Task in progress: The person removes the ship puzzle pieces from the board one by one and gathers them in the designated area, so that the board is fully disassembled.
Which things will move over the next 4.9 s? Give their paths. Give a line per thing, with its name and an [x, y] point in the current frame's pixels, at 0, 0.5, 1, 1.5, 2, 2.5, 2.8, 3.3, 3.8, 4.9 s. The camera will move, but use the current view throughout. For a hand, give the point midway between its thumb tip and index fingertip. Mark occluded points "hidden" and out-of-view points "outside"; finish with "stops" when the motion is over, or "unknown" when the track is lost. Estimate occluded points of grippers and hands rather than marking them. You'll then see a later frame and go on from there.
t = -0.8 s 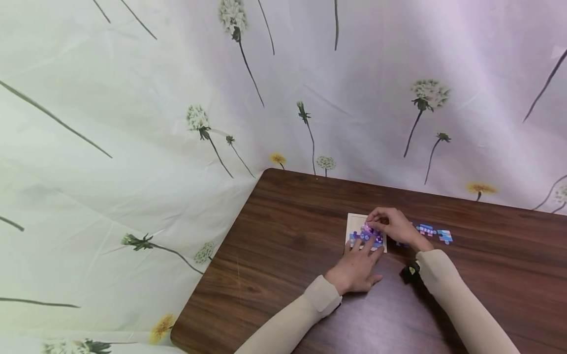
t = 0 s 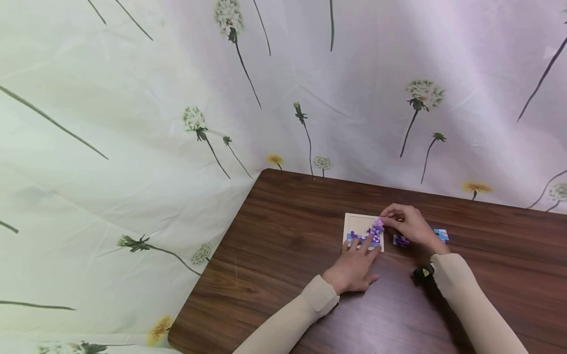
pink puzzle piece: [378, 224] [394, 228] [411, 234] [419, 239] [422, 242] [420, 242] [420, 243] hidden hidden hidden
right hand: [371, 218] [386, 222] [403, 231] [408, 237] [409, 238] [407, 239] [407, 237] [387, 229] [366, 223] [358, 231]

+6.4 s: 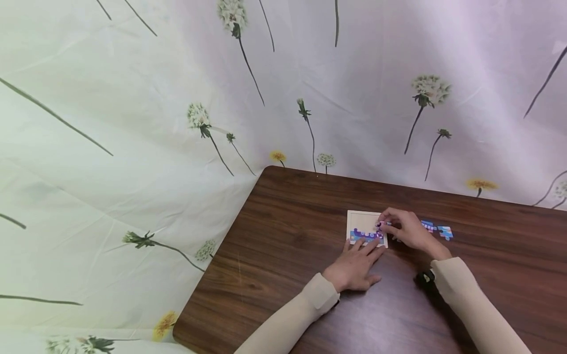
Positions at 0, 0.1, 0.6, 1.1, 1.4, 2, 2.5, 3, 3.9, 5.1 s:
purple edge puzzle piece: [382, 224] [385, 226] [406, 229] [428, 233] [441, 237] [448, 245] stops
right hand: [368, 225] [371, 225] [393, 228] [413, 235] [428, 238] [436, 243] [434, 245] [417, 230] [356, 224] [346, 229]

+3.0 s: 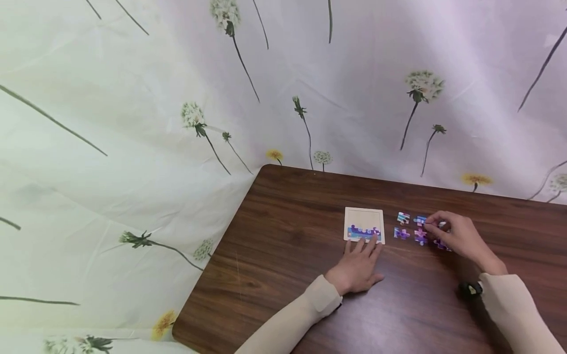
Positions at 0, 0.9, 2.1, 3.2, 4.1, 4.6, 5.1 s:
blue corner puzzle piece: [353, 232] [353, 232] [353, 232] [364, 224] [393, 237] [398, 246] [399, 248]
right hand: [414, 226] [353, 221] [343, 226] [356, 217] [382, 231] [385, 243] [385, 246]

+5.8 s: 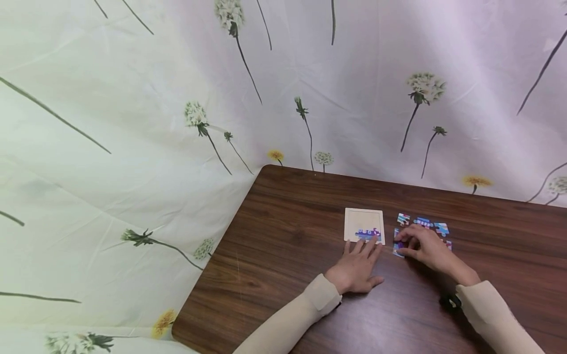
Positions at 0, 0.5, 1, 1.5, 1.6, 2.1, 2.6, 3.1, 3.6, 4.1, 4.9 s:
blue and purple edge puzzle piece: [364, 234] [364, 234] [364, 234] [364, 234] [364, 234] [363, 235] [362, 234] [363, 229] [368, 226] [392, 225] [413, 240]
right hand: [385, 246] [383, 241] [369, 225] [351, 226] [350, 227] [349, 231] [349, 230] [349, 226] [356, 221] [378, 219] [402, 236]

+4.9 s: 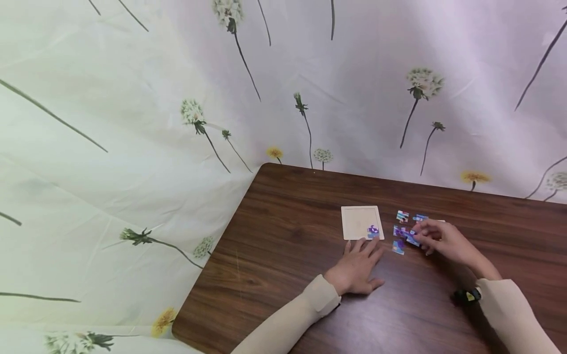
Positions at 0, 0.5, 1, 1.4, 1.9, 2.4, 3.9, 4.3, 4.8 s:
blue and purple edge puzzle piece: [413, 238] [418, 248] [419, 252] stops
purple and blue corner puzzle piece: [373, 232] [373, 232] [373, 232] [373, 232] [373, 232] [373, 232] [381, 223] [390, 224] [406, 230]
right hand: [402, 234] [408, 245] [408, 251] [408, 251] [393, 236] [372, 222] [369, 218] [376, 219] [394, 224]

